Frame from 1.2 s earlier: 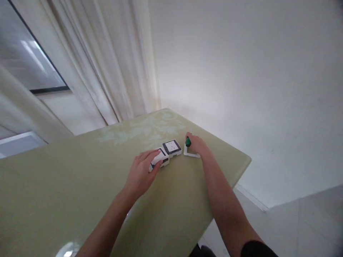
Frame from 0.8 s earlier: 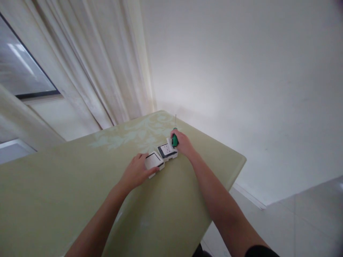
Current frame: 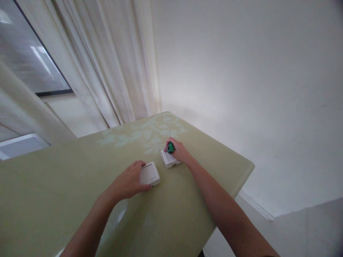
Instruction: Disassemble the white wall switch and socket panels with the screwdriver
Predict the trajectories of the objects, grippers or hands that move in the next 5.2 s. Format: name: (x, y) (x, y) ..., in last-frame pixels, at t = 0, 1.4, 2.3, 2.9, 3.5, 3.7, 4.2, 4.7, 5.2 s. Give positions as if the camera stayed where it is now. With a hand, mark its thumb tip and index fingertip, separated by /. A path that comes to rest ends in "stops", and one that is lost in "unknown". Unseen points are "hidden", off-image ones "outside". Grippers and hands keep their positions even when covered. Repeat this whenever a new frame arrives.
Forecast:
green-handled screwdriver: (170, 146) (163, 152) (166, 155) (154, 190) (141, 191) (137, 204) (137, 214) (159, 211) (155, 210)
wall switch body: (150, 176) (129, 217) (121, 219) (120, 227) (120, 230) (123, 229) stops
wall socket body: (170, 158) (159, 176) (153, 177) stops
white square switch frame: (150, 173) (91, 192) stops
white square socket frame: (170, 156) (159, 173) (138, 163) stops
white switch rocker cover: (152, 171) (132, 210) (124, 216) (121, 224) (118, 230) (120, 230) (119, 232) (117, 233) (117, 236)
white switch rocker cover: (146, 175) (123, 217) (114, 225) (116, 231) (116, 235) (120, 234) (123, 235) stops
left hand: (148, 185)/(147, 168) (162, 190)/(160, 168) (123, 233)/(125, 201) (127, 237)/(126, 203) (127, 236)/(128, 211) (128, 236)/(130, 210) (128, 235)/(130, 209) (127, 233)/(129, 210) (130, 235)/(131, 212)
right hand: (163, 147)/(164, 144) (152, 154)/(155, 154) (158, 155)/(160, 150) (147, 187)/(152, 191) (129, 198)/(140, 181) (131, 235)/(133, 208) (147, 209)/(131, 221) (161, 213)/(155, 204) (156, 216)/(154, 211)

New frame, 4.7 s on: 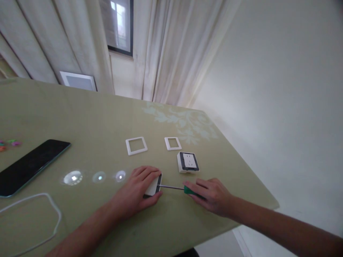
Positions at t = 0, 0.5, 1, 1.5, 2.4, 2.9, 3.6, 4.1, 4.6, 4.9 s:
green-handled screwdriver: (189, 190) (189, 187) (189, 191) (186, 190) (183, 195) (183, 197) (182, 196) (182, 196) (187, 187) (191, 160)
wall switch body: (153, 185) (155, 187) (156, 187) (151, 188) (156, 189) (155, 187) (150, 186) (150, 186) (153, 186) (144, 172)
white switch rocker cover: (154, 185) (156, 188) (158, 187) (125, 168) (126, 168) (126, 168) (126, 168) (141, 164) (135, 151) (135, 151)
white switch rocker cover: (148, 189) (150, 191) (148, 188) (146, 185) (150, 186) (148, 183) (115, 168) (133, 166) (123, 151) (123, 151)
left hand: (158, 190)/(162, 174) (161, 192)/(165, 177) (166, 197)/(163, 176) (134, 170)/(132, 157) (159, 187)/(161, 176) (158, 183)/(158, 172) (125, 174)/(126, 162) (139, 170)/(143, 162) (154, 198)/(159, 166) (149, 180)/(149, 158)
right hand: (192, 192)/(184, 182) (191, 192)/(187, 187) (190, 197)/(182, 186) (187, 194)/(181, 184) (181, 200)/(176, 191) (181, 203)/(175, 193) (182, 202)/(176, 195) (181, 201)/(178, 193) (189, 191)/(186, 185) (188, 162)/(196, 152)

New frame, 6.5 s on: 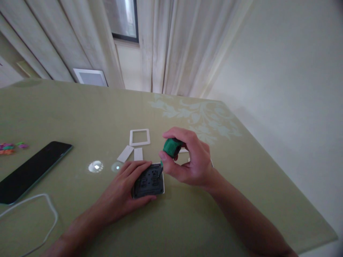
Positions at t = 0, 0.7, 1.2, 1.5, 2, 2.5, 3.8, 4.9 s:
green-handled screwdriver: (170, 150) (174, 161) (176, 163) (171, 171) (176, 163) (171, 173) (167, 174) (166, 162)
wall switch body: (149, 181) (148, 182) (148, 185) (149, 183) (149, 183) (148, 184) (148, 184) (152, 193)
left hand: (151, 192)/(152, 165) (151, 193)/(153, 167) (150, 193)/(153, 168) (150, 193)/(154, 168) (148, 193)/(153, 167) (150, 194)/(154, 168) (150, 195)/(154, 167) (162, 173)/(159, 171)
right hand: (161, 155)/(162, 138) (158, 163)/(166, 156) (158, 165)/(171, 163) (160, 173)/(167, 171) (165, 155)/(174, 155) (163, 177)/(150, 166) (170, 169)/(151, 157) (156, 168)/(141, 140)

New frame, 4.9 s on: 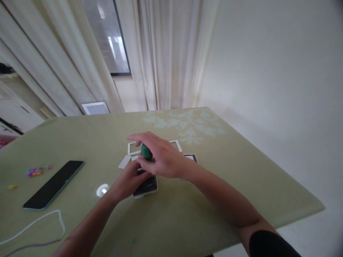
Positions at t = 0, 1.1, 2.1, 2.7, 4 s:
green-handled screwdriver: (146, 153) (146, 151) (169, 135) (167, 135) (148, 149)
left hand: (152, 169)/(151, 169) (154, 169)/(152, 166) (150, 176)/(150, 177) (147, 174)/(149, 176) (148, 169)/(153, 169)
right hand: (140, 158)/(127, 140) (136, 158)/(129, 138) (156, 132)/(159, 112) (154, 134)/(157, 112) (141, 152)/(137, 138)

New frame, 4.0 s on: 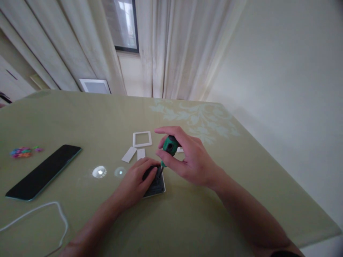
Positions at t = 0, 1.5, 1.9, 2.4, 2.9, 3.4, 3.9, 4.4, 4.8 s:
green-handled screwdriver: (168, 150) (161, 156) (176, 145) (185, 143) (209, 147) (244, 148) (230, 133) (227, 134) (205, 138)
wall switch body: (154, 183) (158, 186) (159, 184) (165, 188) stops
left hand: (157, 167)/(161, 166) (158, 167)/(155, 163) (160, 175)/(162, 173) (157, 174)/(156, 174) (161, 175)/(158, 175) (152, 161)/(148, 167) (144, 143)/(145, 145) (150, 143)/(151, 145) (141, 141)/(140, 143)
right hand: (159, 153)/(154, 134) (149, 168)/(147, 139) (163, 150)/(165, 125) (171, 145)/(177, 117) (194, 143)/(205, 109) (228, 140)/(243, 101) (221, 119)/(232, 93) (217, 120)/(229, 94) (192, 131)/(195, 113)

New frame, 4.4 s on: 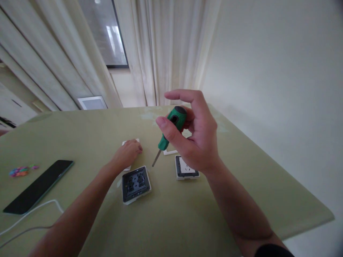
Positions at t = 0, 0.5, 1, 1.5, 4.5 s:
green-handled screwdriver: (170, 130) (160, 136) (136, 152) (133, 157) (127, 181)
wall switch body: (136, 185) (136, 185) (133, 178) (127, 177) hidden
left hand: (139, 149)/(141, 151) (128, 148)/(129, 151) (143, 196)/(146, 170) (144, 195)/(146, 171) unknown
right hand: (158, 120)/(165, 98) (146, 131)/(150, 117) (124, 157)/(127, 146) (126, 162)/(123, 154) (123, 179)/(120, 173)

